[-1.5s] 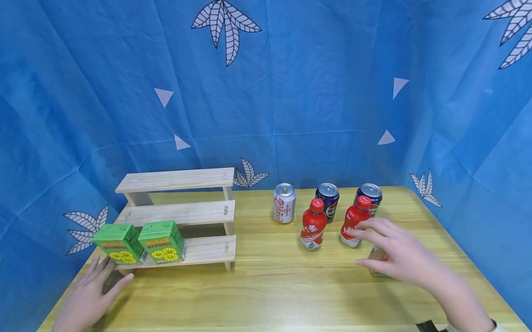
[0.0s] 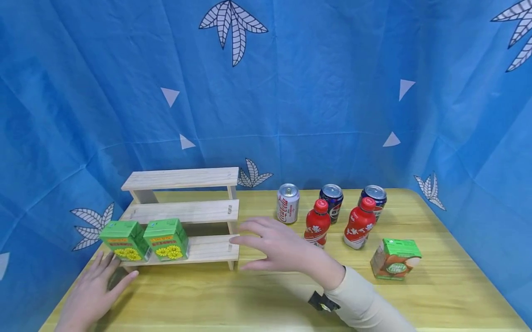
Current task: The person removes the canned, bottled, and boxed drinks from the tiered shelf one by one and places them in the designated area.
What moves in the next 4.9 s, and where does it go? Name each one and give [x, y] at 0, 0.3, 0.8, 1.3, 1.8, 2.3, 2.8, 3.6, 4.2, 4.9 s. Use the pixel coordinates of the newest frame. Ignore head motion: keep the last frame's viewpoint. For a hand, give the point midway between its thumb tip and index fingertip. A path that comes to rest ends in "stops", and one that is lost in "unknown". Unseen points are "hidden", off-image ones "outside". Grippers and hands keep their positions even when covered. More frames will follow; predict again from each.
green drink carton with yellow flowers: [166, 240] [166, 240] [166, 240] [166, 240] [164, 240] [165, 240] [164, 241] [173, 242] [194, 239] [219, 242]
right hand: [239, 254] [217, 258] [190, 247] [173, 237] [164, 230] [162, 230] [161, 232] [169, 234] [190, 232] [215, 235]

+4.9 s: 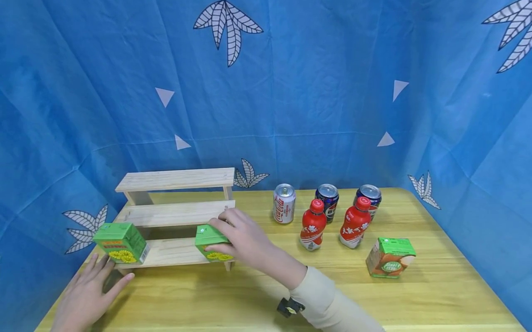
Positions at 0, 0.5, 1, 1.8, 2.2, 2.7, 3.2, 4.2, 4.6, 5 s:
green drink carton with yellow flowers: [215, 243] [233, 248] [261, 249] [299, 254] [318, 254] [335, 255] [341, 253] [343, 256] stops
right hand: [211, 236] [227, 242] [255, 242] [293, 246] [311, 246] [329, 245] [335, 244] [342, 246] [338, 246] [326, 247]

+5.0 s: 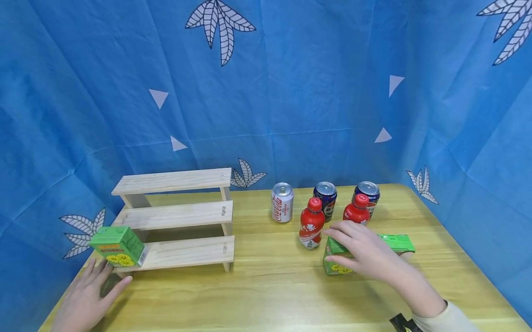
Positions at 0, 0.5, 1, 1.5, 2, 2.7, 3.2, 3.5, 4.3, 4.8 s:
right hand: [324, 245] [293, 247] [254, 252] [221, 253] [190, 252] [155, 244] [135, 240] [126, 238] [116, 238] [112, 237]

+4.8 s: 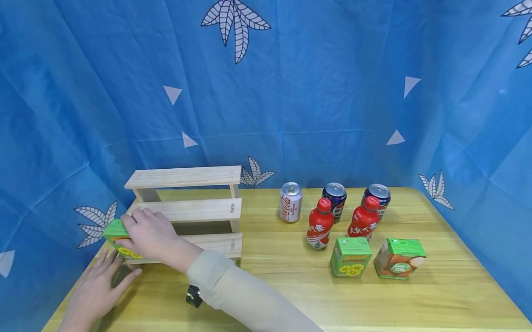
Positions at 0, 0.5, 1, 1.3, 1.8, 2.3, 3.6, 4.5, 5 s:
green drink carton with yellow flowers: [126, 240] [126, 239] [129, 236] [138, 235] [152, 236] [165, 236] [208, 243] [244, 253] [262, 257]
right hand: [124, 230] [123, 229] [126, 226] [135, 226] [148, 225] [161, 225] [204, 235] [237, 247] [256, 250]

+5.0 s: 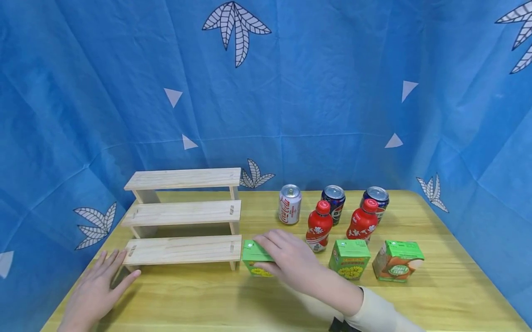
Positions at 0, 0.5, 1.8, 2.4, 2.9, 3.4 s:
green drink carton with yellow flowers: [261, 258] [280, 257] [295, 259] [299, 258] stops
right hand: [256, 251] [273, 249] [288, 250] [293, 248] stops

